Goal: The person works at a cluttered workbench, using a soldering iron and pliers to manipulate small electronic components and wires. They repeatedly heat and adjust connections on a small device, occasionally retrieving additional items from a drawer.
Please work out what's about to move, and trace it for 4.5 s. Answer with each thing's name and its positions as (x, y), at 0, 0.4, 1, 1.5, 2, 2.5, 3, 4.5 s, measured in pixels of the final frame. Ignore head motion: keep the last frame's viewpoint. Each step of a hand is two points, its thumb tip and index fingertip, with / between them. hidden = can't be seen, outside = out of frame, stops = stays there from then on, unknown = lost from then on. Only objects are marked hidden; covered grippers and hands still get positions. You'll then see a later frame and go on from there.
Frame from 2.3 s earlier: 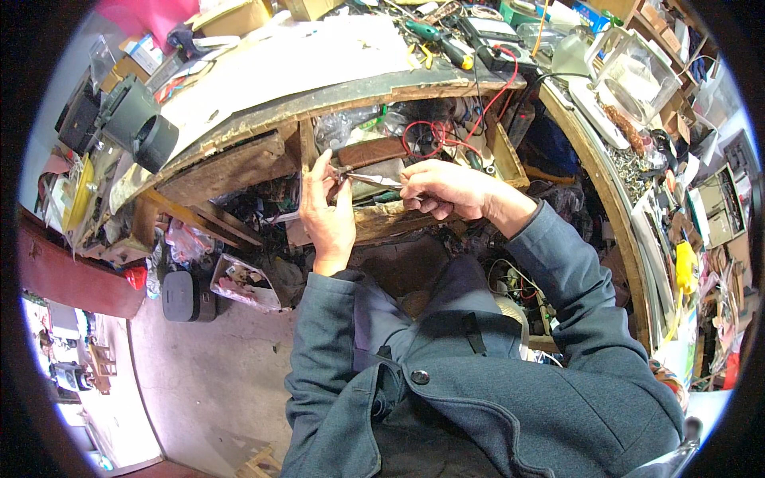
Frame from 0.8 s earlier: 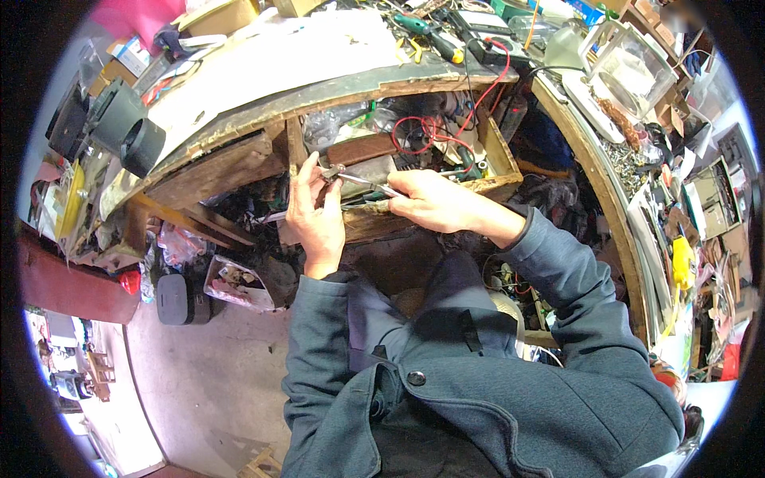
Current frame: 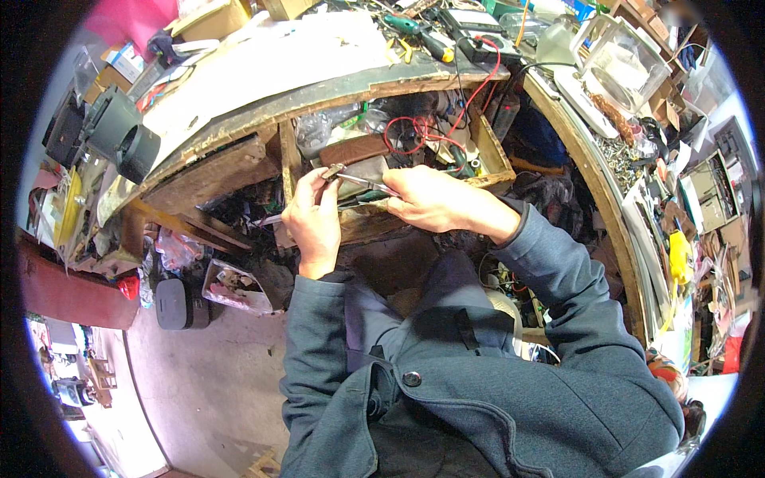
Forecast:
right hand: (389, 202)/(400, 194) (395, 206)/(402, 195) (397, 196)/(407, 187) (402, 195)/(411, 191) (399, 198)/(408, 189) (406, 192)/(412, 180) (409, 188)/(412, 181) (401, 191)/(402, 186)

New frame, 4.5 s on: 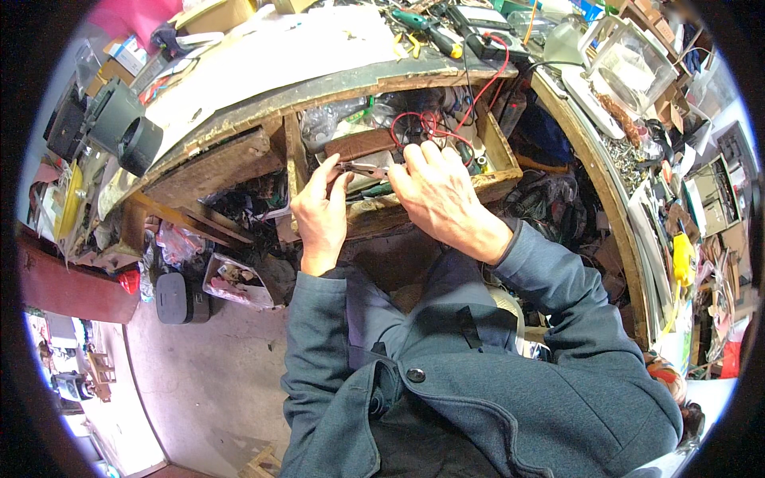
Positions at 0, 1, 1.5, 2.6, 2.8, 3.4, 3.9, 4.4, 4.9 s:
needle-nose pliers: (380, 173) (378, 172) (377, 172) (375, 172) (382, 171) (384, 66) (392, 70) stops
pair of multimeter test probes: hidden hidden hidden hidden hidden (421, 175) (421, 175) (412, 158) (417, 148)
left hand: (345, 177)/(336, 156) (341, 176)/(337, 161) (338, 176)/(335, 160) (338, 174)/(334, 159) (339, 173)/(332, 159) (339, 173)/(330, 156) (330, 171)/(322, 156) stops
right hand: (408, 186)/(409, 181) (402, 185)/(408, 177) (403, 188)/(408, 181) (401, 187)/(406, 181) (410, 180)/(413, 174) (389, 70)/(399, 56) (412, 156)/(422, 143) (427, 154)/(430, 151) (412, 158)/(407, 155)

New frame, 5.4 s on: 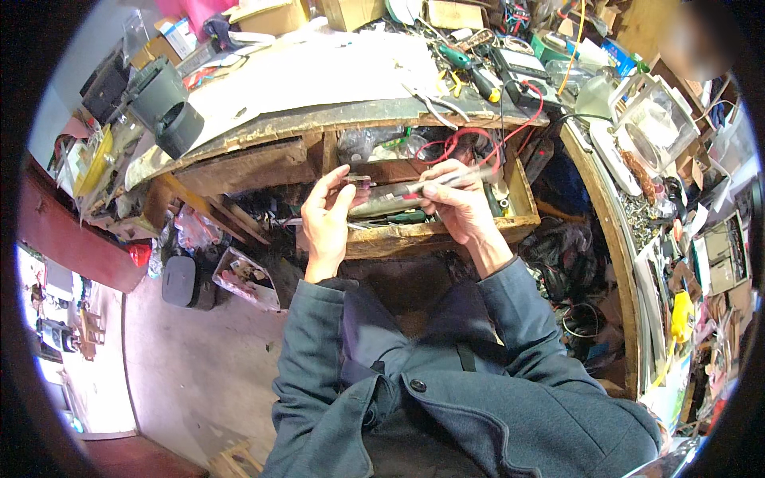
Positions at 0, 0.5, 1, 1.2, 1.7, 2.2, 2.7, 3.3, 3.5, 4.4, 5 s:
small metal switch component: (357, 180) (358, 186) (355, 191) (357, 189) (363, 188) (364, 190) (365, 194) (366, 193) (366, 194) (365, 190) (349, 183)
pair of multimeter test probes: (440, 180) (428, 172) (423, 179) (428, 176) (427, 178) (422, 177) (421, 181) (424, 180) (424, 180) (429, 181) (443, 175)
left hand: (350, 186)/(347, 168) (352, 192)/(351, 168) (349, 193)/(351, 175) (349, 195)/(350, 176) (355, 192)/(355, 176) (359, 196)/(357, 177) (364, 201)/(359, 184) (363, 201)/(360, 184) (362, 201)/(358, 184) (363, 198)/(357, 178) (347, 190)/(342, 176)
right hand: (428, 184)/(430, 166) (422, 167)/(417, 165) (410, 174)/(405, 175) (408, 174)/(405, 176) (408, 176)/(406, 178) (407, 174)/(403, 178) (403, 178)/(400, 179) (402, 179)/(400, 181) (403, 178)/(401, 181) (401, 179)/(400, 182) (412, 172)/(409, 177)

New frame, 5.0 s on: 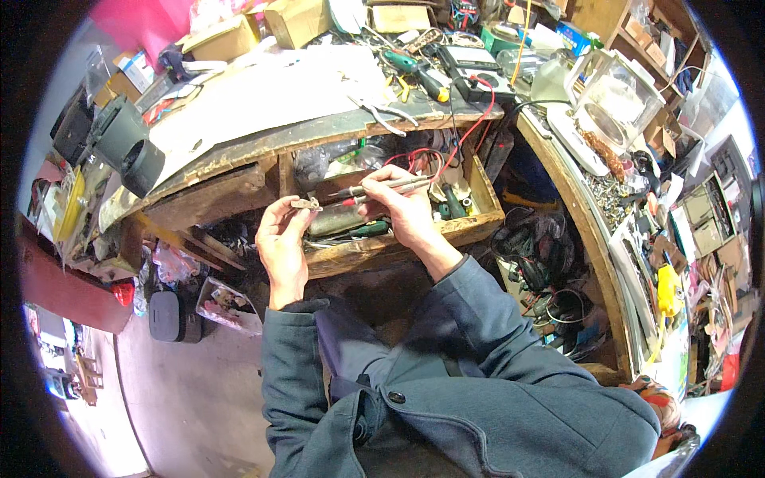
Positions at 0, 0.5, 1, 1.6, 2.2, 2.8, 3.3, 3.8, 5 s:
needle-nose pliers: (381, 115) (381, 115) (369, 112) (394, 87) (347, 213) (340, 223) (335, 220) (330, 218) (365, 162)
pair of multimeter test probes: (377, 191) (346, 226) (327, 225) stops
right hand: (364, 185)/(362, 191) (365, 219)/(391, 209) (378, 120)/(387, 100) (412, 111)/(408, 111) (376, 221)/(383, 226) (359, 243)/(366, 231) (357, 240)/(362, 227) (355, 233)/(355, 226) (380, 181)/(387, 172)

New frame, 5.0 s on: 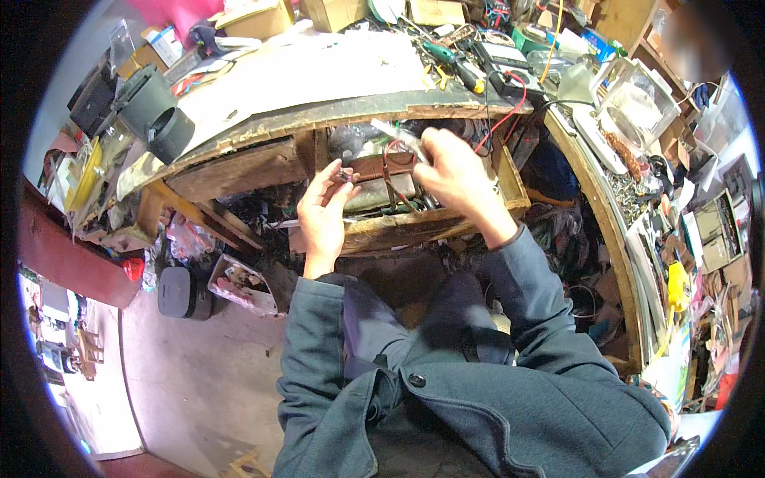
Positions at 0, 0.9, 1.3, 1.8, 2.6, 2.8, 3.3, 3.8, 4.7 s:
needle-nose pliers: (408, 141) (420, 90) stops
pair of multimeter test probes: (397, 194) (390, 177) (401, 155) (405, 157) (405, 156) (407, 156) (401, 161) stops
left hand: (348, 184)/(340, 161) (336, 174)/(334, 163) (338, 175)/(339, 166) (337, 176)/(338, 167) (332, 177)/(332, 168) (333, 175)/(332, 168) (340, 177)/(338, 169) (339, 178)/(337, 170) (349, 179)/(346, 171)
right hand: (420, 160)/(427, 153) (382, 176)/(390, 176) (402, 145)/(400, 145) (395, 150)/(393, 152) (386, 158)/(385, 159) (386, 158)/(384, 160) (389, 156)/(386, 157) (390, 153)/(389, 158) (394, 154)/(393, 159)

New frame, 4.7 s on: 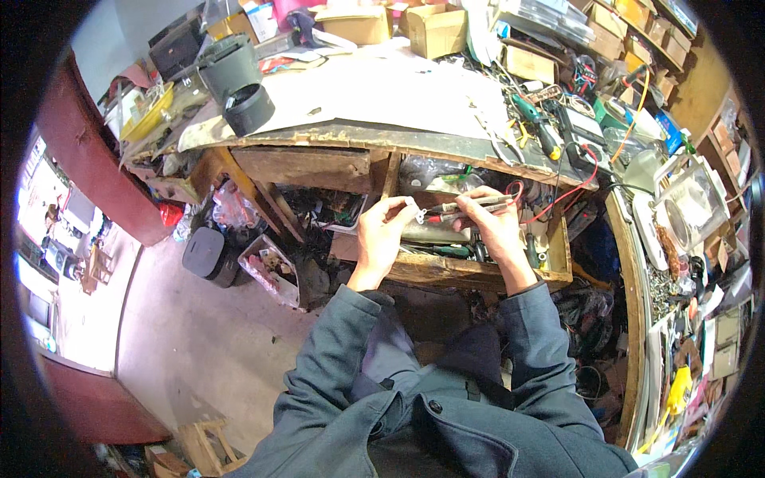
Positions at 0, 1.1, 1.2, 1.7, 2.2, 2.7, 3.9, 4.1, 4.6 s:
small metal switch component: (416, 213) (410, 213) (413, 214) (405, 211) (402, 205) (408, 205) (416, 220) (419, 223) (414, 218)
left hand: (411, 209)/(409, 200) (407, 210)/(407, 201) (407, 211)/(407, 201) (398, 208)/(398, 198) (408, 214)/(396, 190) (415, 219)/(407, 198) (425, 226)/(421, 208) (426, 229)/(422, 211) (419, 224)/(417, 206)

